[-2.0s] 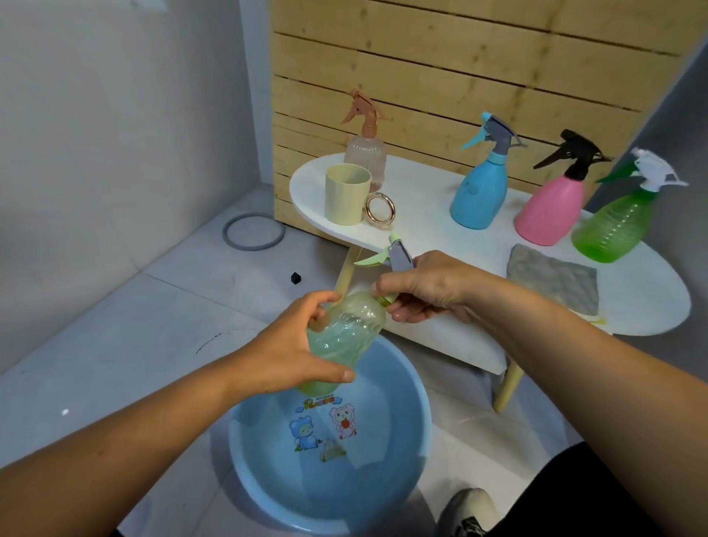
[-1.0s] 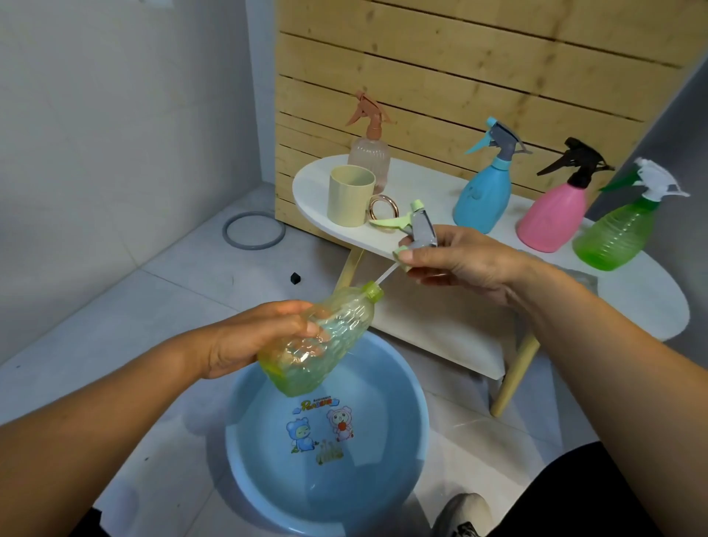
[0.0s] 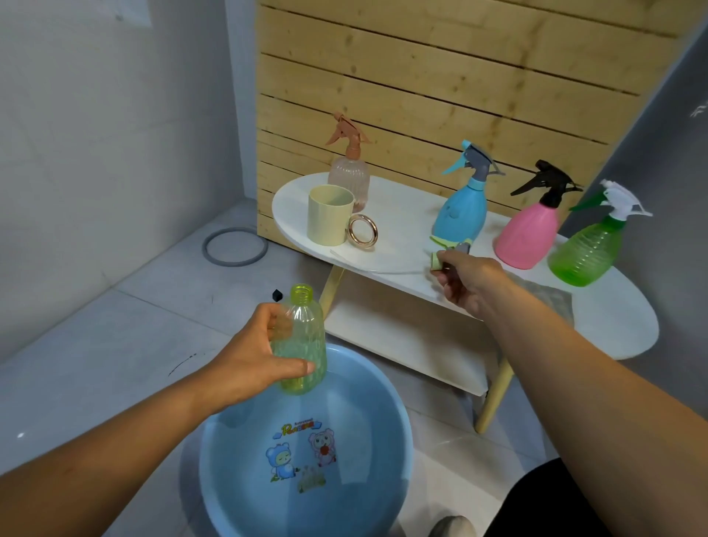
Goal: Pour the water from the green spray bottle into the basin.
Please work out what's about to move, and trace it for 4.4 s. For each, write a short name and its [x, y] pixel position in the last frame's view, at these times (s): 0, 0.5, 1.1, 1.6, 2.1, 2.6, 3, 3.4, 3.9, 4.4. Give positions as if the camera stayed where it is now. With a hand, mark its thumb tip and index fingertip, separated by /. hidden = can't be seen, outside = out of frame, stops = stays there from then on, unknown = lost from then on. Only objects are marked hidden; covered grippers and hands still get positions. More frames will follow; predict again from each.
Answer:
translucent light green bottle: [301, 341] [301, 340] [300, 322] [290, 321] [265, 361] [282, 376] [266, 405] [268, 408] [260, 408] [265, 397]
light green and grey spray head with tube: [449, 254] [428, 261] stops
cream mug with gold ring handle: [330, 215] [330, 215] [326, 212] [318, 185] [296, 251] [319, 367] [330, 415] [340, 420] [312, 430] [321, 363]
left hand: [313, 367]/[294, 315] [312, 365]/[294, 313] [313, 345]/[293, 295] [305, 343]/[289, 289] [277, 387]/[264, 333] [290, 404]/[281, 348] [271, 434]/[267, 379] [279, 432]/[268, 380] [268, 432]/[258, 382] [274, 428]/[268, 362]
right hand: [437, 256]/[438, 265] [427, 253]/[442, 272] [372, 220]/[369, 223] [356, 192]/[352, 208] [359, 237]/[354, 267] [343, 359]/[346, 384] [345, 407]/[353, 423] [354, 445]/[346, 436] [332, 417]/[348, 433] [352, 348]/[367, 361]

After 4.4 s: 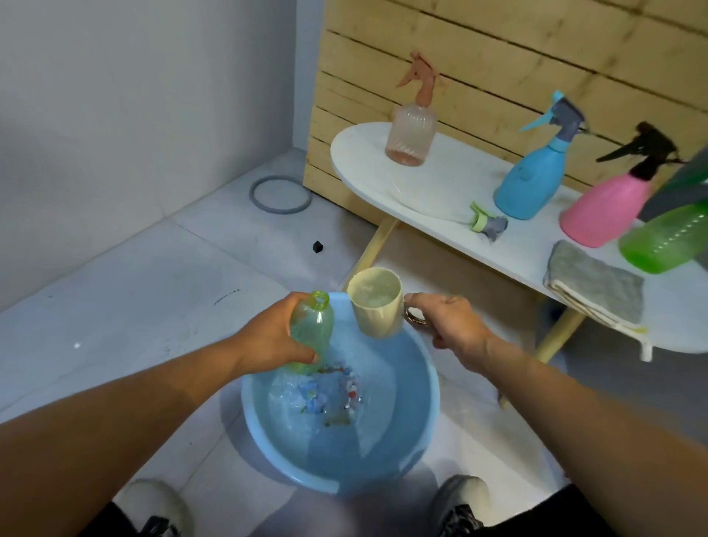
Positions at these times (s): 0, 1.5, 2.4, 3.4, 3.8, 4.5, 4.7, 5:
translucent light green bottle: [311, 331] [328, 325] [326, 326] [326, 329] stops
cream mug with gold ring handle: [377, 301] [371, 273] [368, 277] stops
left hand: [317, 360]/[315, 300] [338, 355]/[334, 296] [336, 357]/[331, 296] [336, 359]/[331, 299] [336, 360]/[332, 302] stops
right hand: [402, 296]/[415, 311] [409, 258]/[443, 287] [405, 264]/[443, 291] [402, 265]/[436, 291] [400, 266]/[435, 291] stops

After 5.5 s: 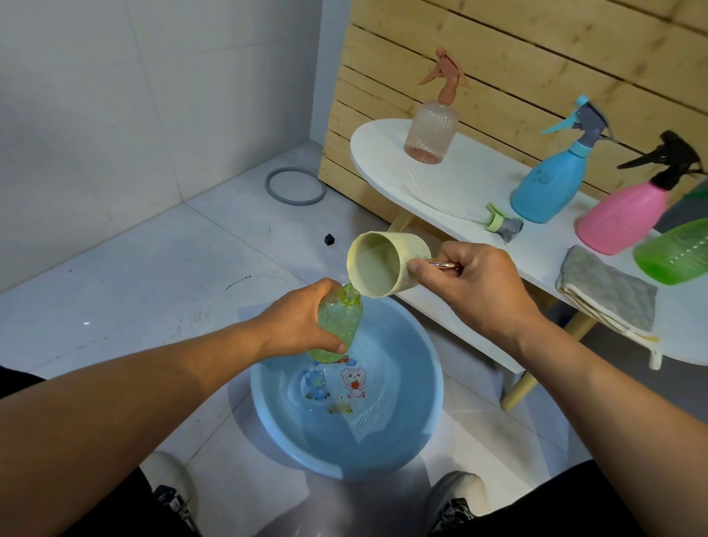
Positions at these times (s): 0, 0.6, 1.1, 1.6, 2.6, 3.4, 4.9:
translucent light green bottle: [338, 321] [339, 322] [340, 322] [340, 322] [341, 322] [341, 322] [322, 303]
cream mug with gold ring handle: [387, 264] [387, 263] [386, 261] [386, 260] [384, 254] [380, 250] [376, 355]
left hand: [348, 349]/[345, 294] [349, 350]/[347, 294] [351, 349]/[348, 294] [351, 349]/[350, 293] [352, 347]/[350, 292] [352, 347]/[350, 291] [334, 318]/[324, 278]
right hand: [412, 260]/[440, 286] [411, 261]/[439, 287] [409, 262]/[435, 287] [409, 262]/[436, 285] [407, 267]/[448, 289] [402, 269]/[429, 284] [394, 367]/[378, 354]

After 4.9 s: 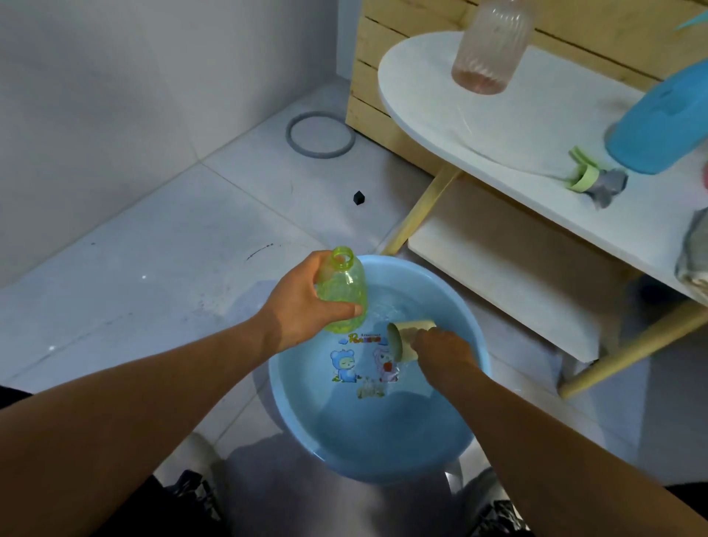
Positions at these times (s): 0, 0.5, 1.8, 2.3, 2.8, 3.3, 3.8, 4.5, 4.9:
translucent light green bottle: [342, 291] [337, 286] [353, 296] [350, 296] [350, 296] [351, 298] [352, 300] stops
cream mug with gold ring handle: [410, 340] [385, 340] [423, 216] [412, 217] [414, 220] stops
left hand: [357, 309]/[344, 259] [354, 305]/[338, 253] [382, 316]/[366, 249] [381, 318]/[362, 250] [381, 319]/[361, 250] [381, 321]/[361, 252] [380, 324]/[365, 254] stops
right hand: [431, 355]/[413, 338] [415, 335]/[425, 353] [484, 199]/[537, 238] [471, 201]/[522, 246] [471, 203]/[517, 249] [470, 206]/[524, 254] stops

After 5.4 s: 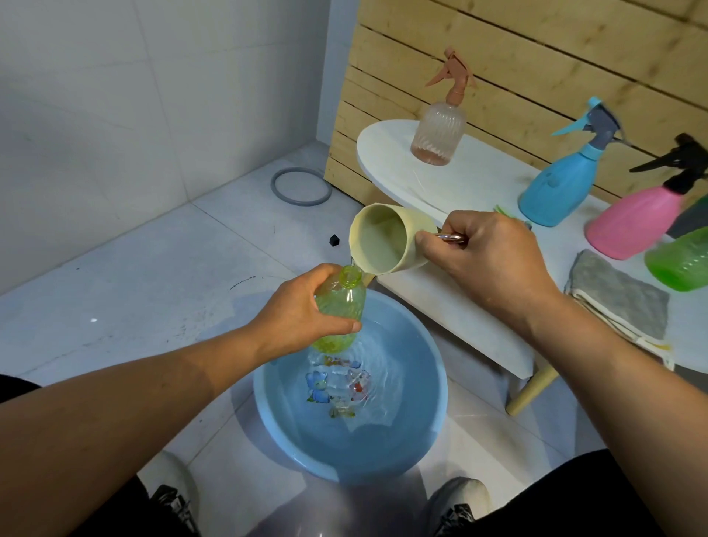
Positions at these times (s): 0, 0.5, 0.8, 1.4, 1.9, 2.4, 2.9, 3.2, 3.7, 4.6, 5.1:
translucent light green bottle: [338, 308] [338, 309] [338, 309] [340, 310] [340, 310] [339, 312] [339, 312] [339, 312] [337, 310] [330, 304] [331, 295]
cream mug with gold ring handle: [391, 238] [389, 240] [389, 239] [388, 239] [387, 237] [385, 235] [382, 231] [381, 229] [385, 231] [380, 355] [358, 352]
left hand: [362, 325]/[352, 273] [362, 326]/[352, 275] [361, 327]/[352, 276] [361, 327]/[353, 277] [360, 329]/[352, 277] [360, 328]/[353, 277] [360, 329]/[352, 278] [360, 329]/[350, 276] [358, 324]/[348, 275] [348, 318]/[338, 276] [349, 309]/[341, 270]
right hand: [422, 230]/[456, 259] [421, 233]/[459, 261] [420, 235]/[461, 263] [417, 235]/[455, 260] [416, 237]/[453, 261] [414, 236]/[451, 260] [406, 237]/[439, 255] [405, 240]/[437, 258] [414, 229]/[438, 259] [389, 374]/[380, 367] [376, 352]/[389, 366]

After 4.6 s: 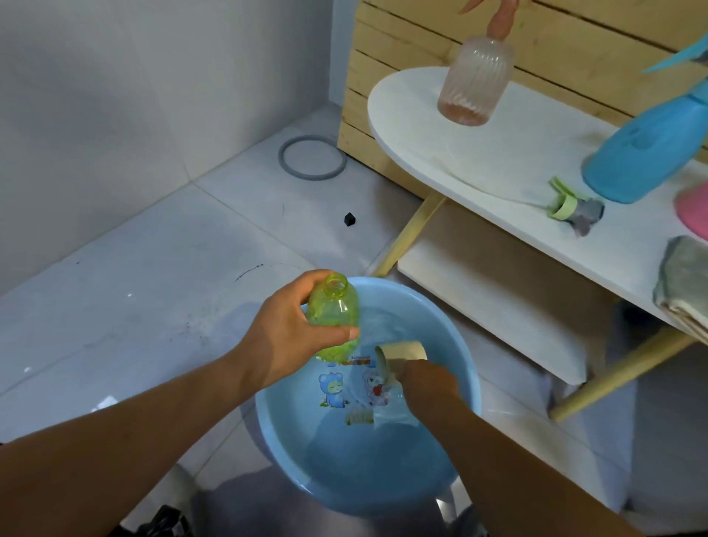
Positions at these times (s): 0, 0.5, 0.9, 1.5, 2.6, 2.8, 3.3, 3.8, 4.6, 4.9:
translucent light green bottle: [334, 318] [334, 308] [321, 313] [337, 328] [336, 328] [336, 329] [338, 332] [338, 336] [338, 342] [339, 342]
cream mug with gold ring handle: [400, 359] [374, 361] [387, 323] [429, 243] [392, 253] [394, 254] stops
left hand: [356, 335]/[344, 281] [357, 326]/[347, 276] [346, 326]/[336, 271] [371, 347]/[356, 279] [367, 346]/[356, 281] [370, 345]/[358, 279] [373, 349]/[360, 287] [373, 352]/[362, 290] [375, 358]/[365, 295] [376, 359]/[366, 295]
right hand: [411, 383]/[401, 372] [395, 360]/[411, 379] [413, 330]/[432, 342] [486, 232]/[552, 270] [450, 241]/[502, 282] [451, 244]/[499, 284] [450, 247]/[505, 291] [450, 247]/[500, 292] [450, 250]/[496, 292] [446, 250]/[492, 290]

